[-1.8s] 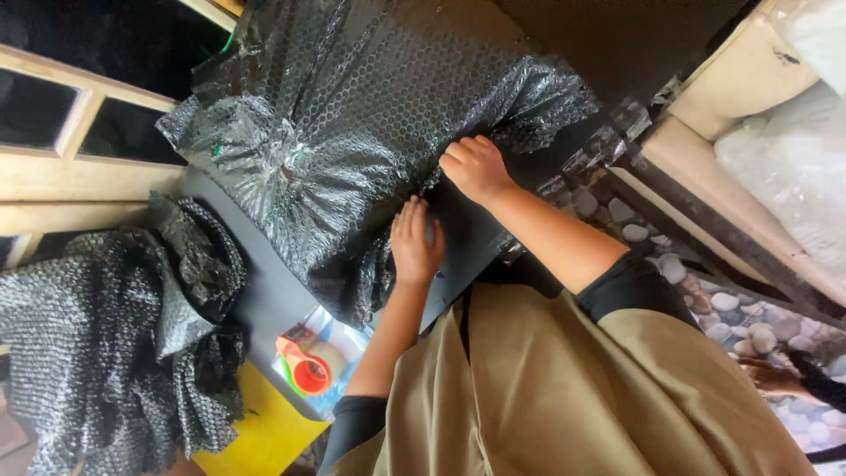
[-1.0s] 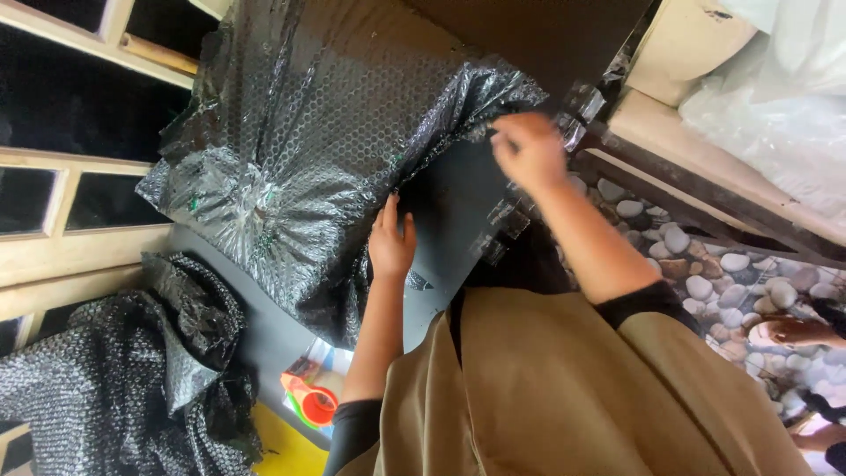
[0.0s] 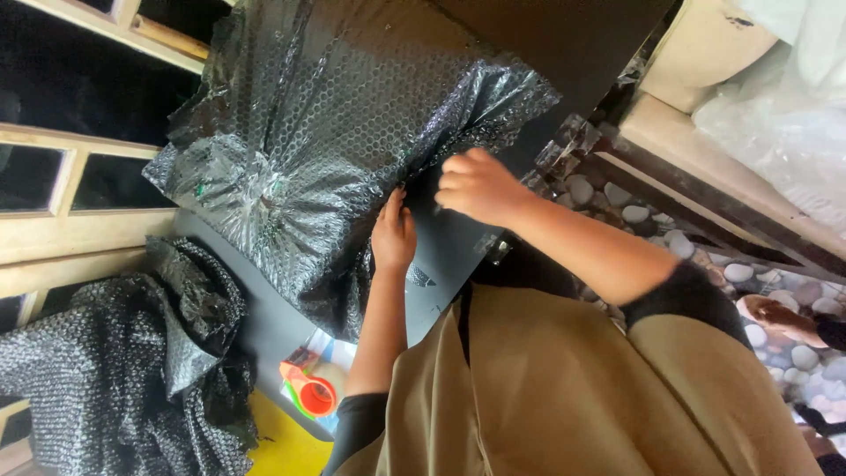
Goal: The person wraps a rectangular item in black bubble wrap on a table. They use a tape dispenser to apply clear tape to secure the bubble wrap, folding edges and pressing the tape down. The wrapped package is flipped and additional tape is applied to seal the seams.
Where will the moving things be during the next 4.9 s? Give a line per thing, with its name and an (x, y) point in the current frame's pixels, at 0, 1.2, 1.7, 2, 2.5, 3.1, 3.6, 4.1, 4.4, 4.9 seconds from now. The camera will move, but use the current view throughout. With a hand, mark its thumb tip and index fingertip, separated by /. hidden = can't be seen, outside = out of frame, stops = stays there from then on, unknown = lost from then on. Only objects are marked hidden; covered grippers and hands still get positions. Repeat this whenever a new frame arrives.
package wrapped in black bubble wrap: (337, 143) (322, 148) (314, 131) (319, 142) (315, 146) (314, 147) (312, 152) (316, 148) (324, 144) (322, 135)
strip of clear tape: (439, 205) (402, 188) hidden hidden hidden hidden hidden hidden hidden hidden
strip of clear tape: hidden hidden hidden hidden (548, 145) (548, 145) (548, 145) (548, 145) (548, 145) (581, 136)
left hand: (405, 212)/(399, 190) (412, 215)/(395, 190) (328, 306)/(305, 303) (330, 317)/(316, 321) (344, 314)/(323, 297) (350, 294)/(349, 278) (336, 290)/(325, 285) (319, 280)/(298, 296) stops
right hand: (441, 198)/(446, 199) (408, 191)/(403, 189) (390, 252)/(382, 253) (349, 276)/(339, 279) (369, 283)/(357, 284) (358, 298)/(356, 298) (316, 275)/(324, 280) (326, 268)/(322, 265) (334, 235)/(329, 234) (605, 124)/(611, 136)

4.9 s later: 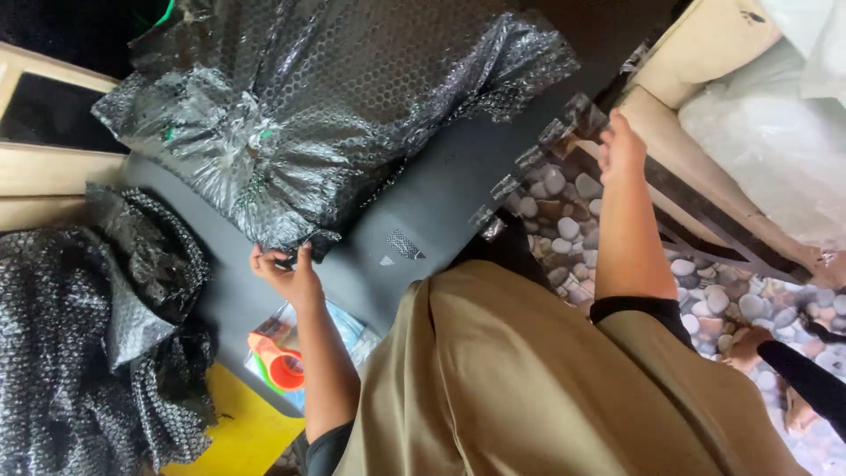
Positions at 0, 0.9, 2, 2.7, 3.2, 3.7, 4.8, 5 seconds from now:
package wrapped in black bubble wrap: (324, 86) (321, 100) (303, 110) (314, 104) (314, 88) (317, 73) (342, 59) (339, 64)
strip of clear tape: (588, 119) (334, 278) (299, 272) (288, 239) hidden hidden hidden hidden
left hand: (304, 243)/(282, 260) (305, 249)/(283, 264) (320, 250)/(283, 266) (322, 249)/(288, 263) (317, 247)/(296, 252) (492, 107)/(504, 74) (499, 76)/(497, 84) (487, 75)/(490, 79)
right hand: (613, 110)/(613, 123) (342, 278)/(343, 271) (317, 276)/(314, 273) (315, 250)/(298, 240) (492, 85)/(487, 71) (542, 59)/(552, 27) (531, 82)/(509, 59) (531, 50)/(515, 51)

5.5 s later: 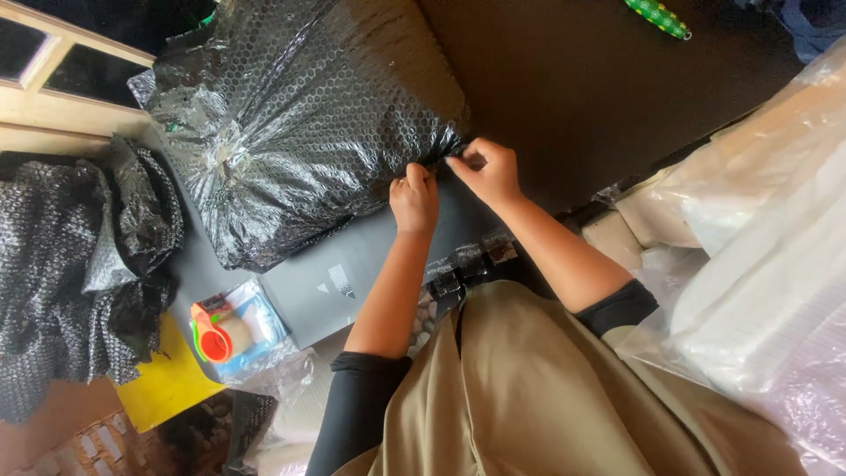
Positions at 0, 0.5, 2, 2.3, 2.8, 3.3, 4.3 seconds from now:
package wrapped in black bubble wrap: (307, 126) (313, 129) (316, 132) (309, 127) (295, 114) (300, 107) (301, 104)
strip of clear tape: hidden hidden (486, 250) (462, 183) (441, 135) hidden hidden
left hand: (424, 173)/(423, 182) (444, 190)/(454, 181) (441, 175)/(450, 157) (438, 170)/(443, 158) (428, 159)/(441, 154) (435, 162)/(438, 152) (437, 164)/(442, 148)
right hand: (452, 162)/(463, 160) (446, 147)/(456, 144) (498, 260)/(496, 260) (473, 172)/(482, 190) (462, 116)/(461, 137) (469, 133)/(488, 137) (455, 153)/(448, 126)

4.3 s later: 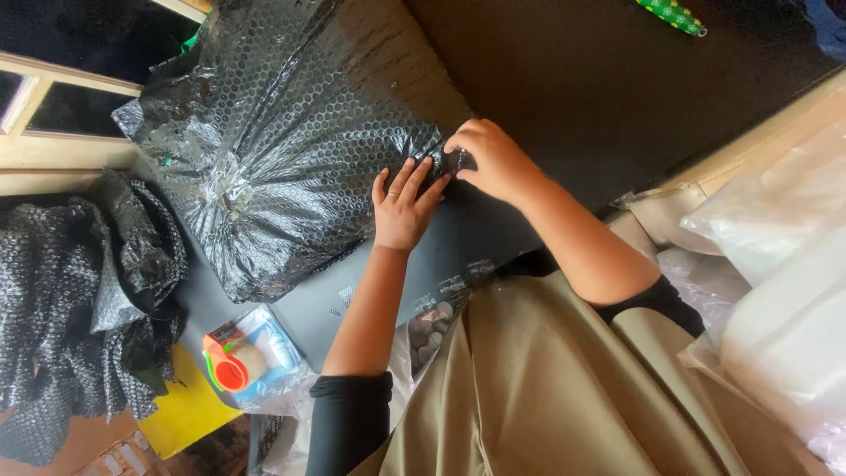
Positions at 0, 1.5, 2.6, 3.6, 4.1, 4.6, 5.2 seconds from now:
package wrapped in black bubble wrap: (297, 143) (247, 289) (323, 195) (332, 185) (340, 184) (334, 186) (345, 170)
left hand: (444, 192)/(448, 176) (275, 396)/(279, 369) (256, 299)/(287, 284) (395, 240)/(400, 234) (420, 237)/(424, 236) (420, 254)/(416, 256) (440, 261)/(426, 241)
right hand: (461, 178)/(452, 152) (376, 240)/(397, 220) (332, 356)/(325, 335) (458, 273)/(461, 250) (461, 271)/(457, 254) (415, 212)/(429, 212) (480, 222)/(476, 228)

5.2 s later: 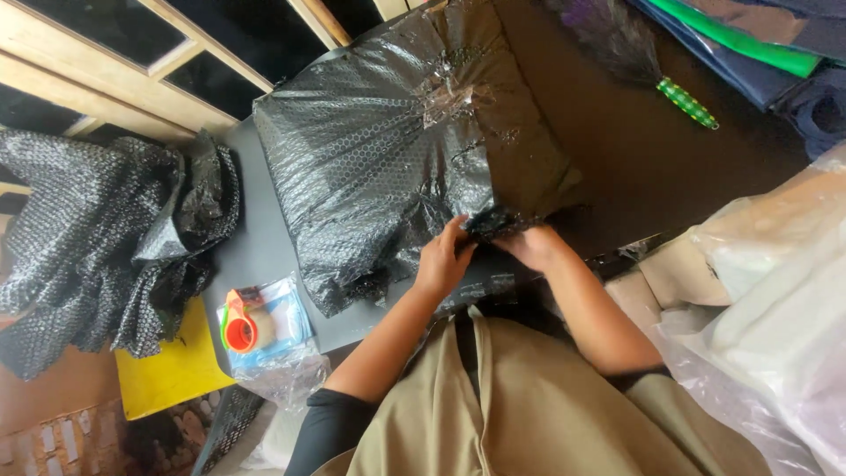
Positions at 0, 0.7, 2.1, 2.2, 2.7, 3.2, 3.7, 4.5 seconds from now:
package wrapped in black bubble wrap: (412, 152) (407, 164) (405, 169) (404, 169) (407, 166) (407, 158) (396, 165) (407, 164)
strip of clear tape: hidden hidden (503, 287) (503, 287) (503, 287) (503, 287) (508, 287) (445, 237)
left hand: (471, 245)/(465, 223) (459, 242)/(457, 225) (441, 241)/(437, 233) (441, 241)/(437, 236) (444, 239)/(449, 236) (442, 214)/(441, 204) stops
right hand: (510, 227)/(505, 232) (482, 220)/(479, 205) (454, 206)/(453, 210) (455, 200)/(452, 204) (451, 200)/(453, 193) (468, 191)/(472, 182) (515, 293)/(526, 295) (454, 243)/(460, 236)

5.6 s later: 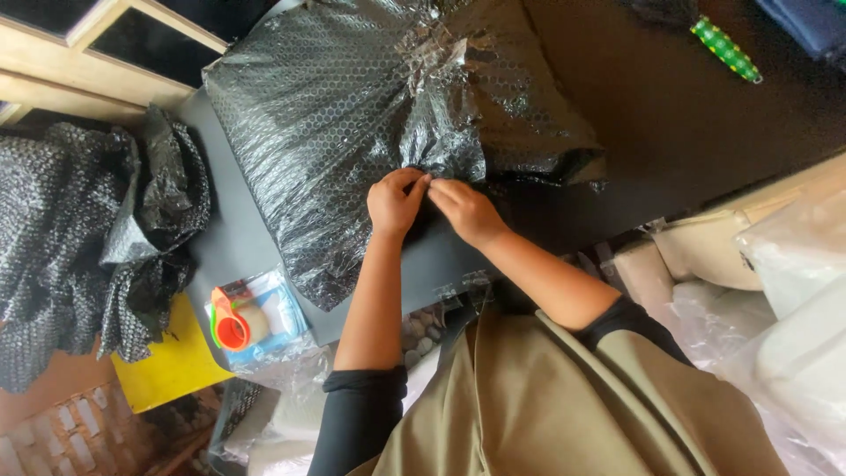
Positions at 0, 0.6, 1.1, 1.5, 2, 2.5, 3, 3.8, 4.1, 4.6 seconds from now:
package wrapped in black bubble wrap: (394, 126) (390, 122) (384, 127) (371, 131) (370, 143) (359, 154) (363, 150) (361, 149) (359, 152) (355, 146)
left hand: (430, 175)/(425, 177) (337, 236)/(334, 222) (297, 289)/(280, 279) (312, 275)/(299, 281) (315, 277)/(294, 285) (314, 300)/(298, 299) (317, 284)/(316, 275) (319, 260)/(322, 257) stops
right hand: (430, 199)/(430, 194) (429, 188)/(419, 173) (427, 210)/(417, 202) (348, 292)/(321, 263) (353, 285)/(337, 267) (339, 284)/(331, 283) (335, 273)/(324, 263) (347, 267)/(343, 267) (323, 262)/(333, 266) (335, 248)/(326, 245)

